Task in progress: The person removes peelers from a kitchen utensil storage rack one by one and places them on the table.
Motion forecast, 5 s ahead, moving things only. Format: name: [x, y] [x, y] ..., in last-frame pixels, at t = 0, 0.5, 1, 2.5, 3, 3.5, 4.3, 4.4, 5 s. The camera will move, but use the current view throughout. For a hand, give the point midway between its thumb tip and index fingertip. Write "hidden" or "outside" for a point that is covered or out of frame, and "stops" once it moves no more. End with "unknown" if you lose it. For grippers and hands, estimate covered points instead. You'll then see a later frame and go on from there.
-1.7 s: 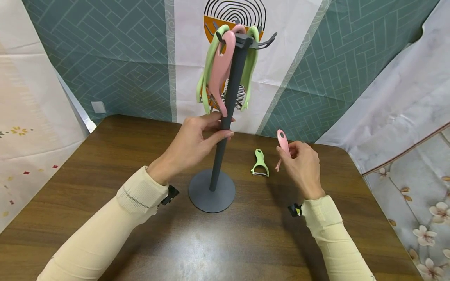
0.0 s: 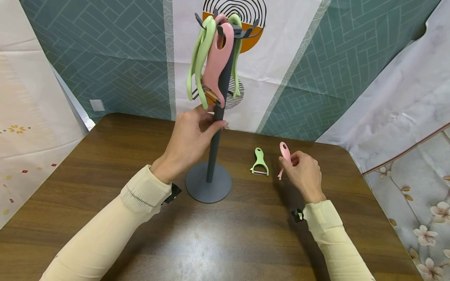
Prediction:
pink peeler: [286, 158] [286, 160] [284, 159] [279, 161] [278, 161] stops
pink peeler: [217, 64] [216, 64] [216, 63] [231, 63] [240, 65] [241, 65] stops
right hand: [284, 160] [284, 162] [283, 161] [279, 162] stops

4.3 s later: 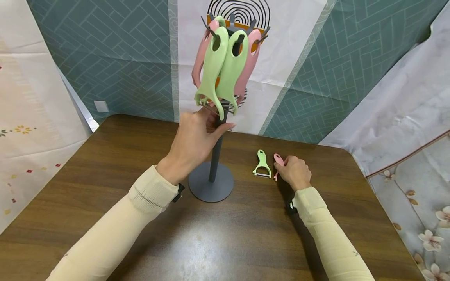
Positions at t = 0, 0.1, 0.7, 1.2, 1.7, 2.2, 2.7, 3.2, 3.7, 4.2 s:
pink peeler: [279, 164] [279, 164] [280, 164] [281, 164] [280, 164] [277, 173] stops
right hand: [279, 167] [279, 166] [279, 166] [280, 165] [280, 162] [279, 156] [276, 149] [273, 146] [273, 143] [272, 142]

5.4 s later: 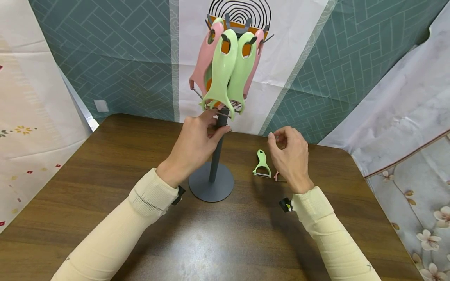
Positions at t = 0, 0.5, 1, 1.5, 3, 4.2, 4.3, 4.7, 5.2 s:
right hand: [271, 136] [275, 130] [274, 126] [273, 123] [273, 115] [266, 105] [264, 104] [259, 101] [256, 92]

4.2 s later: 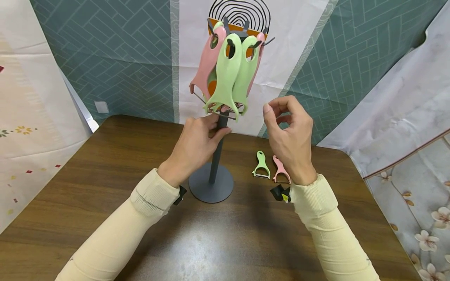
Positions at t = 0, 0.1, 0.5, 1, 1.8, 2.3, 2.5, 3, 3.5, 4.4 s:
pink peeler: [257, 66] [257, 66] [257, 66] [257, 66] [257, 66] [254, 70] [254, 69] [258, 66] [262, 65] [275, 71]
right hand: [266, 107] [264, 106] [259, 103] [256, 94] [248, 88] [245, 84] [243, 81] [248, 77] [253, 76] [264, 80]

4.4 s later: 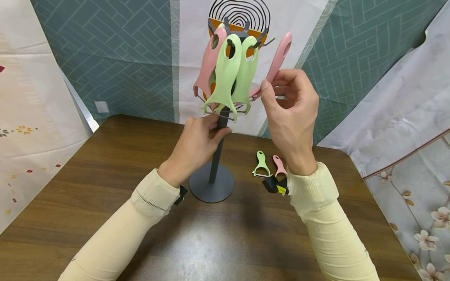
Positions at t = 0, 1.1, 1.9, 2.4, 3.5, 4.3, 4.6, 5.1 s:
pink peeler: [274, 70] [278, 82] [279, 92] [283, 98] [289, 114] [293, 123] [293, 126] [296, 130]
right hand: [264, 79] [271, 89] [272, 98] [276, 103] [284, 116] [288, 125] [288, 128] [291, 133]

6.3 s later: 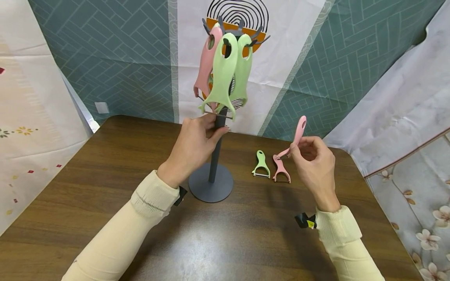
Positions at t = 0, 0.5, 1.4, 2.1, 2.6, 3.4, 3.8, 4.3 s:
pink peeler: [297, 140] [298, 144] [303, 152] [306, 155] [307, 157] [308, 161] [309, 163] [309, 165]
right hand: [292, 143] [293, 148] [298, 155] [303, 159] [304, 160] [307, 164] stops

